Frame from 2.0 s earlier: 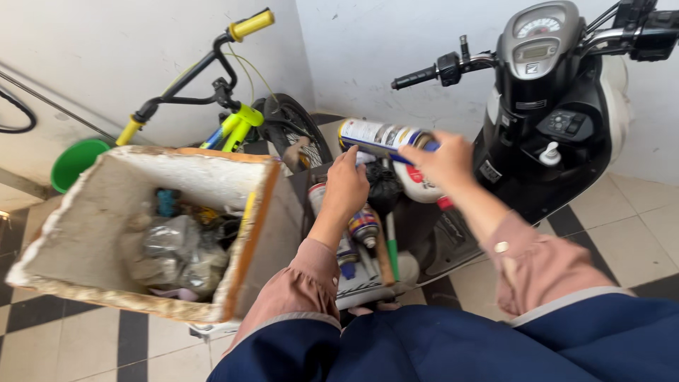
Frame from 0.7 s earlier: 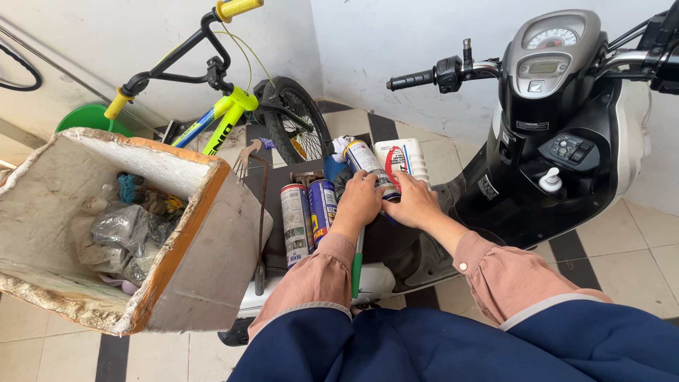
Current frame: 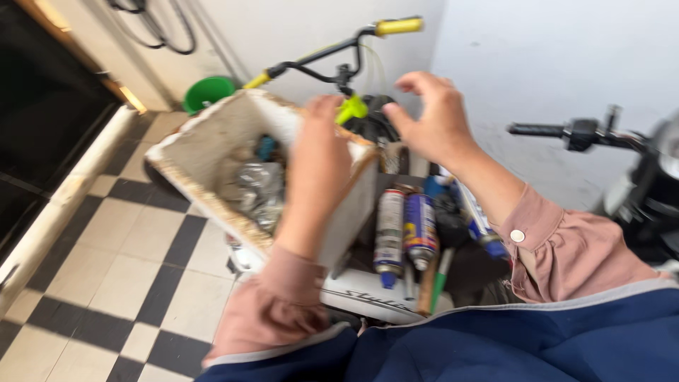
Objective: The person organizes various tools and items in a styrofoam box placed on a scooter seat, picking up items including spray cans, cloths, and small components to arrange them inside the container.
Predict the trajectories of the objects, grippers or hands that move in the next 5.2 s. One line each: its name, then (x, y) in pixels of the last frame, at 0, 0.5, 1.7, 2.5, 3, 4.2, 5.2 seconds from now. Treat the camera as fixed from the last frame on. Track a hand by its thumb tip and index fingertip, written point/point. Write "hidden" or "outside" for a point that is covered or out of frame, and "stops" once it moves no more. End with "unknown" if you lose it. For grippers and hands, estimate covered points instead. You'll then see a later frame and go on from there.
silver foil bag with label: (260, 183) (260, 183) (266, 152) (244, 146) (266, 118) (451, 137) (468, 200)
left hand: (339, 142)/(338, 104) (214, 159)/(203, 131) (219, 125)/(221, 139) (228, 142)/(220, 130) (244, 100)/(240, 109) (403, 122)/(415, 136) (450, 241)/(456, 221)
right hand: (392, 112)/(402, 93) (261, 197)/(284, 175) (270, 142)/(273, 146) (272, 134)/(275, 130) (241, 66)/(246, 69) (484, 159)/(476, 171) (465, 230)/(478, 234)

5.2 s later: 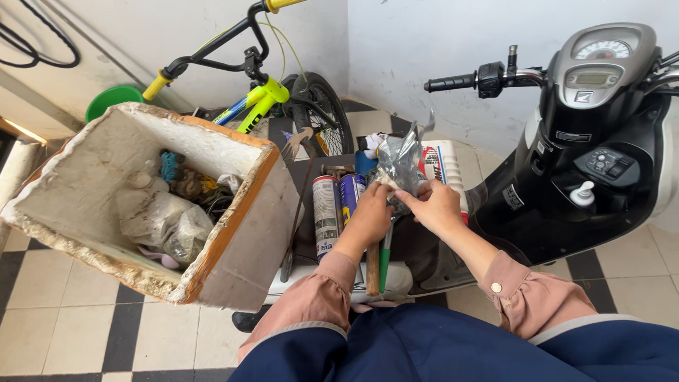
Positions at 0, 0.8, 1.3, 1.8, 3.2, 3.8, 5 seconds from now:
silver foil bag with label: (401, 164) (409, 178) (398, 170) stops
clear bubble wrap bag of parts: (164, 223) (164, 223) (164, 223) (164, 223) (197, 220) (139, 178) hidden
left hand: (392, 210)/(394, 189) (392, 214)/(385, 201) (369, 189)/(358, 160) (63, 172)/(18, 147) (68, 196)/(45, 155) (47, 202)/outside (59, 195)/(29, 162)
right hand: (404, 195)/(417, 196) (414, 183)/(428, 207) (449, 153)/(466, 161) (194, 119)/(198, 103) (170, 201)/(183, 187) (129, 145)/(144, 144) unknown

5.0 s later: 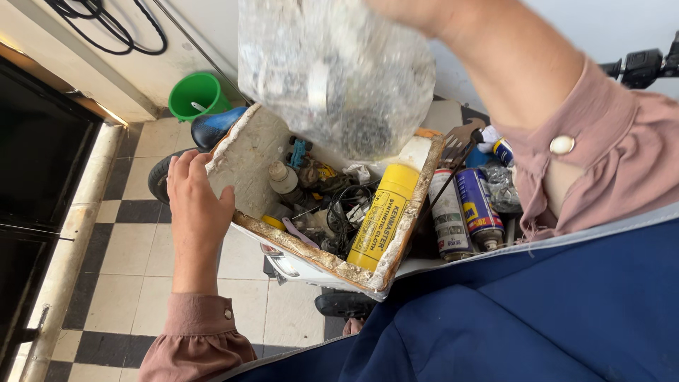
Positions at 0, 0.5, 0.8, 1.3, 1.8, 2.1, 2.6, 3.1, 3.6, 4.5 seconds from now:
clear bubble wrap bag of parts: hidden hidden hidden (573, 171) (549, 193) (519, 142) stops
yellow synthetic cloth canister: (384, 215) (384, 215) (384, 215) (384, 215) (384, 215) (384, 215) (384, 215) (384, 215) (384, 215) (331, 176)
left hand: (226, 190)/(207, 157) (308, 154)/(286, 125) (454, 149)/(443, 112) (523, 170)/(542, 147) (514, 175)/(514, 158) (523, 179)/(535, 127) (365, 136)/(349, 105) (281, 191)/(223, 162) (265, 195)/(222, 172) (266, 197)/(235, 170)

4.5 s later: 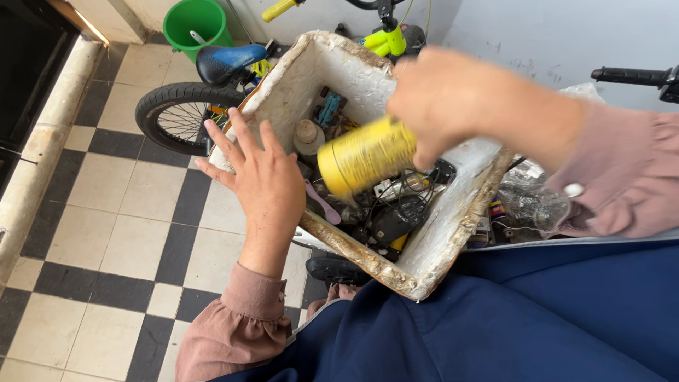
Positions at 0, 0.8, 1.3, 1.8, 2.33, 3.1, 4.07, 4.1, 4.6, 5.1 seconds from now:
yellow synthetic cloth canister: (377, 152) (520, 195) (490, 221) (495, 215) stops
dark green cloth: (363, 152) (363, 152) (363, 152) (363, 152) (363, 152) (349, 163) (393, 99) (399, 92) (651, 2) (524, 210)
left hand: (290, 160)/(261, 123) (291, 162)/(262, 127) (295, 160)/(264, 124) (296, 156)/(258, 122) (297, 161)/(254, 118) (297, 159)/(255, 121) (295, 153)/(256, 113) (294, 151)/(255, 112) (282, 154)/(249, 111) (288, 152)/(246, 111)
right hand: (428, 167)/(423, 124) (498, 188)/(532, 196) (476, 194)/(488, 187) (502, 187)/(508, 186) (386, 149)/(380, 147) (375, 167)/(375, 166) (417, 61)/(409, 54) (424, 50)/(417, 43) outside (536, 181)/(543, 162)

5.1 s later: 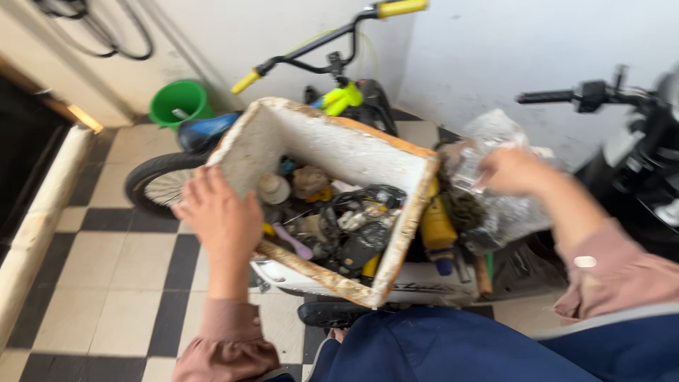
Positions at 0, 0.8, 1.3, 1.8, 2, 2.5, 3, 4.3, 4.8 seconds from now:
crumpled beige rag: (310, 180) (314, 182) (392, 80) (509, 156) (475, 195) hidden hidden (463, 194) (463, 194)
crumpled yellow wrapper: (320, 194) (320, 194) (320, 194) (320, 194) (320, 194) (320, 194) (316, 186) (495, 143) (493, 205)
left hand: (252, 194)/(210, 165) (257, 194)/(225, 167) (259, 194)/(219, 167) (255, 196)/(220, 166) (256, 194)/(222, 164) (253, 196)/(218, 168) (251, 195)/(219, 169) (277, 186)/(238, 173) (348, 200)/(308, 180)
right hand: (477, 189)/(481, 171) (317, 184)/(316, 172) (416, 94)/(416, 56) (521, 155)/(539, 149) (477, 194)/(498, 188) (337, 166)/(344, 160) (326, 189)/(331, 188) (521, 131)/(517, 122) (500, 203)/(503, 195)

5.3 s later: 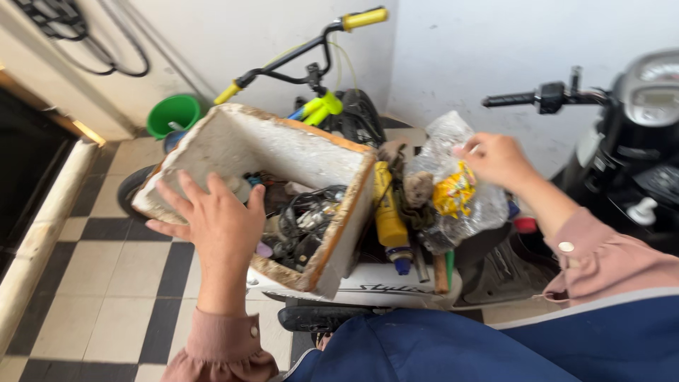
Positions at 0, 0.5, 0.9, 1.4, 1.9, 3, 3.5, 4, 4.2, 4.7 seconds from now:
small white-capped bottle: (240, 190) (240, 190) (247, 187) (285, 102) (453, 137) (438, 175) stops
small blue toy car: hidden hidden hidden (245, 177) (245, 177) (245, 177) (245, 177) (252, 180) (246, 185) (253, 191)
left hand: (260, 194)/(219, 191) (157, 187)/(142, 189) (161, 188)/(146, 181) (175, 166)/(141, 157) (338, 199)/(315, 165) (219, 190)/(202, 183) (170, 190)/(154, 172) (165, 189)/(148, 166) (165, 189)/(147, 168) (164, 193)/(142, 170)
right hand: (459, 155)/(468, 154) (250, 171)/(246, 149) (244, 182)/(253, 176) (301, 74)/(302, 54) (471, 130)/(484, 109) (425, 119)/(441, 87) (268, 179)/(274, 171) (257, 192)/(267, 179) (257, 189)/(269, 180) (252, 209)/(267, 192)

